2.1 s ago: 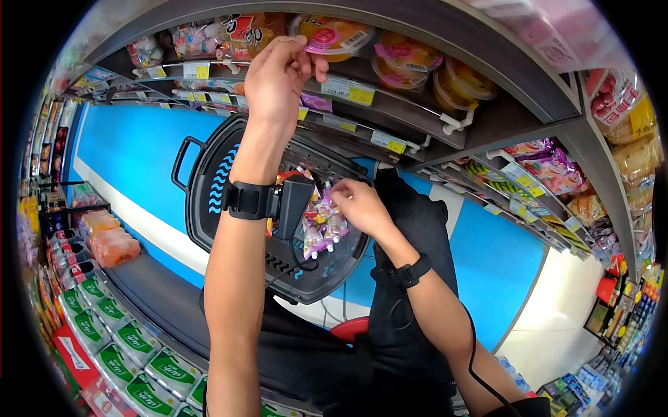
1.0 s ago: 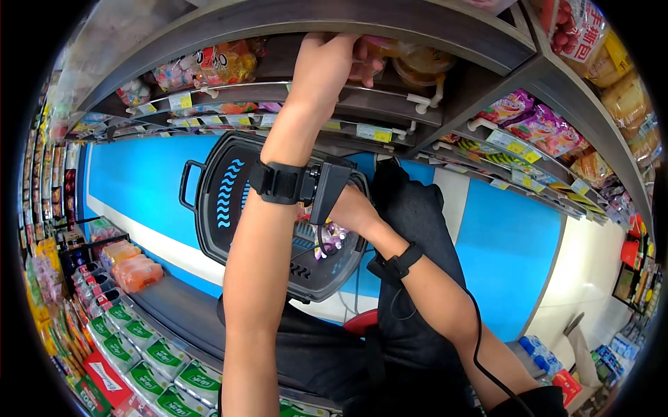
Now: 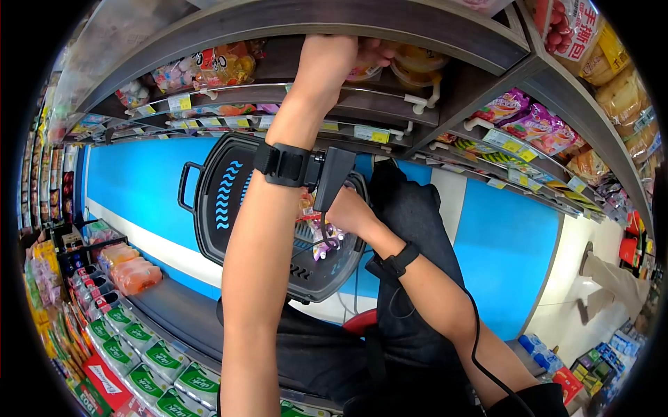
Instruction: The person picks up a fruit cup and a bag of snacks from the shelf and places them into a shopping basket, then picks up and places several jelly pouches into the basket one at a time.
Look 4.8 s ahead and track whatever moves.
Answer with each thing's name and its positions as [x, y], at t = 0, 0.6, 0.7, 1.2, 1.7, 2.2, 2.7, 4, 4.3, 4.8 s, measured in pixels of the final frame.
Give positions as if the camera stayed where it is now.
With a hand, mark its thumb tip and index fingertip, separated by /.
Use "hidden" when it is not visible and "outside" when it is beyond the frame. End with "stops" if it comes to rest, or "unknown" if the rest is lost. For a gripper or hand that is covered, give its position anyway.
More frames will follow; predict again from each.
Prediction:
red and orange snack bag: hidden [300, 195] [300, 195] [300, 195] [300, 195] [294, 189] [274, 187] [252, 197] [243, 192] [245, 205]
red and orange snack bag: hidden hidden hidden [257, 223] [257, 223] [257, 223] [257, 223] [252, 214] [274, 215] [282, 348]
left hand: [365, 12]/[382, 35] [279, 82]/[292, 90] [260, 150]/[271, 171] [257, 223]/[262, 223] [285, 239]/[283, 235] [255, 230]/[254, 226] [222, 227]/[227, 231] [211, 230]/[210, 233] [195, 237]/[196, 226] [212, 265]/[198, 243]
right hand: [318, 206]/[322, 202] [318, 203]/[323, 201] [318, 202]/[324, 202] [278, 226]/[283, 225] [308, 225]/[311, 219] [281, 220]/[287, 207] [242, 205]/[250, 216] [257, 231]/[256, 218] [290, 221]/[291, 209] [293, 351]/[294, 343]

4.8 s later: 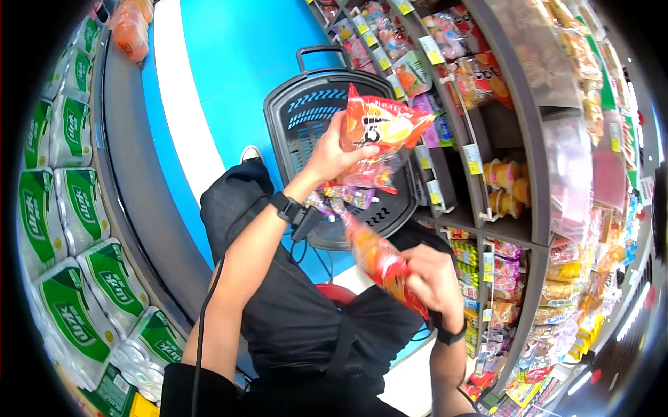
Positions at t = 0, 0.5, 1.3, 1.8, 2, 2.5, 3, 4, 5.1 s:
red and orange snack bag: [378, 139] [395, 182] hidden hidden hidden hidden hidden hidden hidden
red and orange snack bag: [384, 266] [395, 246] [441, 159] [485, 106] [479, 115] [496, 125] [486, 126] [481, 118] [487, 126]
left hand: [375, 149]/[357, 115] [387, 222]/[394, 163] [386, 149]/[375, 133] [486, 133]/[486, 113] [465, 130]/[446, 87] [493, 126]/[516, 115] [496, 105]/[497, 99] [502, 88]/[501, 87] [492, 102]/[488, 96]
right hand: [410, 274]/[410, 268] [431, 220]/[440, 219] [477, 156]/[479, 163] [506, 135]/[511, 139] [504, 150]/[505, 154] [511, 143]/[513, 147] [486, 162]/[506, 160] [486, 128]/[510, 144] [477, 123]/[506, 152]

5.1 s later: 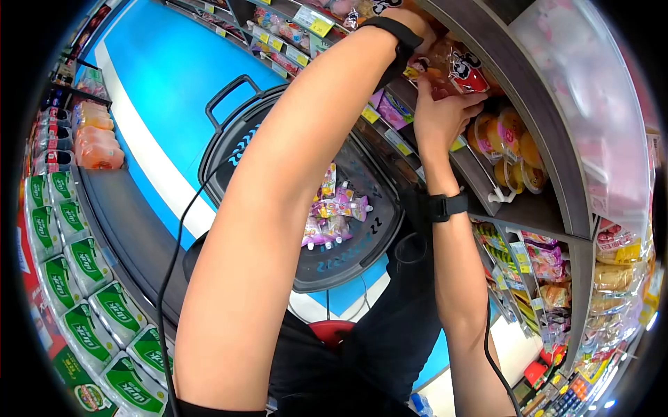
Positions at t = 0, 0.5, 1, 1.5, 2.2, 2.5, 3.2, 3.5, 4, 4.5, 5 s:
red and orange snack bag: [453, 69] [435, 70] [455, 69] stops
purple spouted jelly pouch: [356, 207] [356, 207] [348, 209] [354, 204] [304, 210] [287, 172] [288, 161] [292, 171] [326, 199] [331, 196] [329, 188]
purple spouted jelly pouch: hidden hidden hidden hidden hidden [333, 206] [339, 203] [305, 204] [312, 226] [324, 214] [328, 202]
left hand: [429, 35]/[424, 29] [319, 160]/[334, 157] [265, 187]/[268, 185] [277, 180]/[280, 177] [297, 211]/[297, 195] [277, 174]/[273, 164] [276, 160]/[275, 155] [281, 176]/[283, 166] [321, 202]/[323, 188] [329, 200]/[328, 183] [328, 189]/[329, 179]
right hand: [419, 79]/[488, 98] [394, 118]/[448, 97] [337, 225]/[349, 223] [340, 222]/[342, 216] [317, 187]/[314, 195] [333, 185]/[333, 184] [330, 207]/[336, 204] [314, 214]/[318, 209] [324, 207]/[328, 199] [331, 195]/[343, 177] [340, 191]/[351, 180]

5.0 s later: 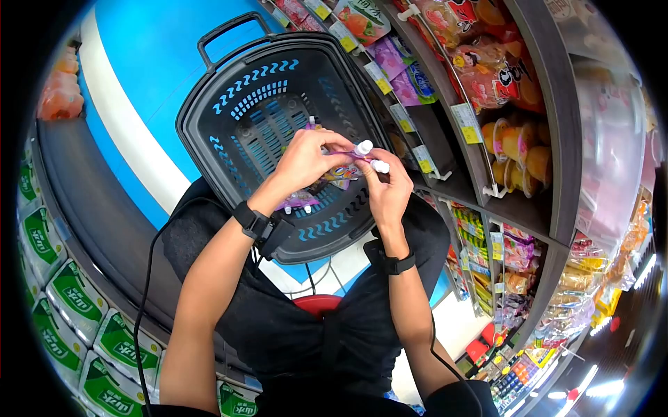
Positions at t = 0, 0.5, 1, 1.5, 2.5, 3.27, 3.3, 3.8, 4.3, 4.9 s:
purple spouted jelly pouch: [340, 154] [317, 126] [329, 135] [329, 137] [334, 141] [368, 159] [380, 154] [448, 156] stops
purple spouted jelly pouch: [348, 172] [419, 133] [431, 140] [444, 139] [429, 119] stops
left hand: [350, 157]/[350, 146] [322, 127]/[317, 121] [330, 136]/[327, 129] [331, 138]/[327, 133] [336, 141]/[331, 134] [363, 155]/[364, 146] [364, 152]/[364, 141] [358, 147]/[358, 148] [356, 151]/[356, 151] [337, 111]/[335, 137]
right hand: [360, 162]/[373, 151] [451, 142]/[445, 137] [465, 150]/[468, 144] [468, 146]/[471, 142] [436, 124]/[442, 121] [378, 162]/[378, 160] [385, 158]/[383, 157] [454, 169]/[456, 169] [458, 157]/[462, 156] [405, 164]/[405, 164]

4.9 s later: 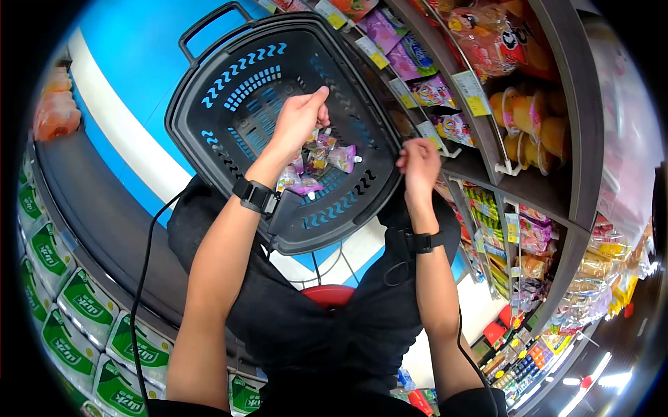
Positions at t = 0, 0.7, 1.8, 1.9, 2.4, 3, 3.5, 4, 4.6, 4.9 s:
purple spouted jelly pouch: [342, 157] [338, 157] [291, 98] [283, 95] [265, 92] [268, 91] [269, 88] [323, 155] [316, 156] [318, 146]
purple spouted jelly pouch: [306, 185] [306, 185] [306, 185] [306, 185] [305, 182] [312, 175] [310, 149] [355, 165] [351, 144] [346, 139]
left hand: [326, 90]/[326, 118] [279, 81]/[291, 90] [290, 103]/[287, 85] [284, 98]/[281, 90] [263, 78]/[256, 79] [266, 79]/[260, 81] [273, 82]/[263, 85] [334, 155]/[336, 150] [330, 119]/[333, 108] [323, 112]/[324, 108]
right hand: [408, 142]/[407, 142] [343, 167]/[355, 153] [304, 83]/[317, 119] [318, 71]/[306, 119] [299, 205]/[307, 198] [323, 189]/[327, 185] [319, 165]/[331, 161] [384, 126]/[379, 133] [371, 113]/[362, 118] [363, 116]/[357, 112]

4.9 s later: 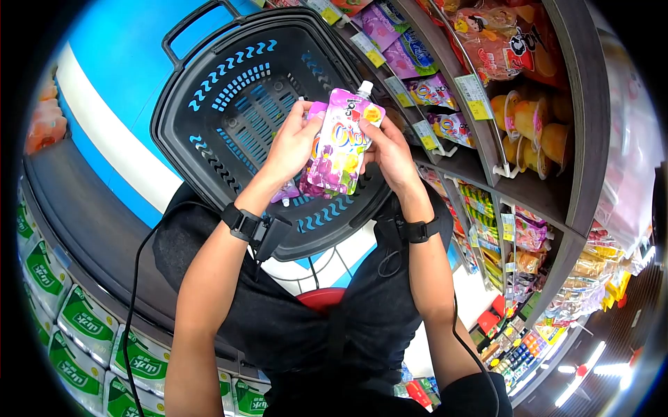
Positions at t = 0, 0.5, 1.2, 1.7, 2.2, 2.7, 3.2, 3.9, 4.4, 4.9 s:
purple spouted jelly pouch: [313, 151] [324, 139] [350, 136] [349, 131] [347, 130] [349, 130] [351, 134] [429, 150] [441, 135] [445, 126]
purple spouted jelly pouch: [342, 143] [343, 145] [361, 146] [356, 141] [354, 138] [355, 138] [358, 148] [448, 155] [456, 139] [455, 132]
left hand: [318, 116]/[319, 111] [343, 119]/[338, 111] [355, 135]/[354, 128] [347, 135]/[348, 128] [348, 133]/[347, 126] [348, 134]/[349, 127] [353, 135]/[351, 127] [359, 123]/[360, 136] [363, 138]/[360, 146] [364, 141]/[361, 147]
right hand: [362, 121]/[355, 115] [357, 127]/[355, 122] [376, 162]/[381, 146] [461, 136]/[462, 135] [466, 113]/[463, 105] [463, 108]/[458, 99] [385, 164]/[391, 123] [460, 144]/[449, 141] [477, 139]/[475, 136] [473, 140]/[476, 136]

